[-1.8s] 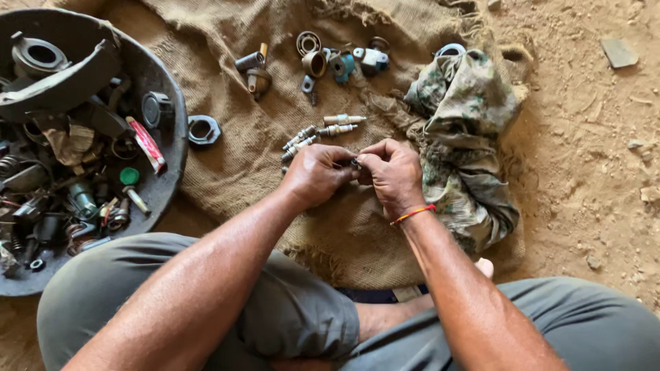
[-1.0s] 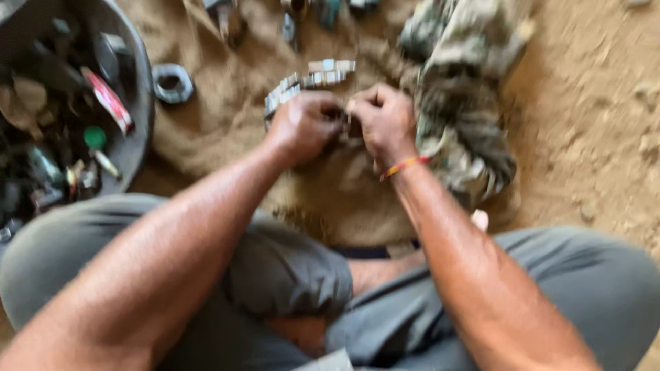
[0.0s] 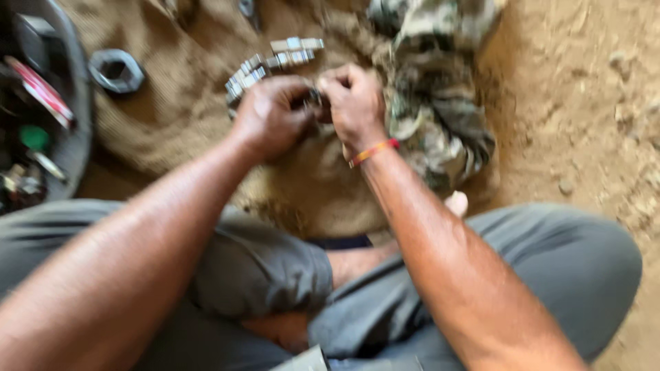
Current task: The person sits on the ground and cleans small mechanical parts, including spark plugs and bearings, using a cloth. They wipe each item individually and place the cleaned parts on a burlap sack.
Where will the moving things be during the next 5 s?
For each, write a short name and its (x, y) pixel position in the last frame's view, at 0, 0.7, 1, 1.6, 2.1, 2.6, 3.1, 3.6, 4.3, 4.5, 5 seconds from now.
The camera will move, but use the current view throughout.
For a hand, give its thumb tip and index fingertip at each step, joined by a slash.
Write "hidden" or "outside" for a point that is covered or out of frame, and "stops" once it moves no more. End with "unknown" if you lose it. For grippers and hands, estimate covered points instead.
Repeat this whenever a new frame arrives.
small dirty spark plug: (313, 98) (310, 107) (308, 109) (307, 109) (309, 108) (309, 108) (304, 108) (306, 109) (310, 108) stops
left hand: (321, 112)/(318, 90) (312, 113)/(298, 109) (313, 115)/(304, 108) (313, 118)/(297, 111) (311, 117)/(299, 111) (311, 115)/(298, 110) (313, 115)/(301, 110) (314, 116)/(301, 107) (316, 114)/(314, 103) (316, 117)/(310, 107) (317, 119)/(312, 108)
right hand: (323, 78)/(323, 83) (320, 95)/(322, 94) (315, 99)/(319, 100) (317, 102)/(319, 103) (316, 101)/(319, 103) (316, 99)/(317, 100) (314, 102)/(316, 105) (318, 98)/(321, 101) stops

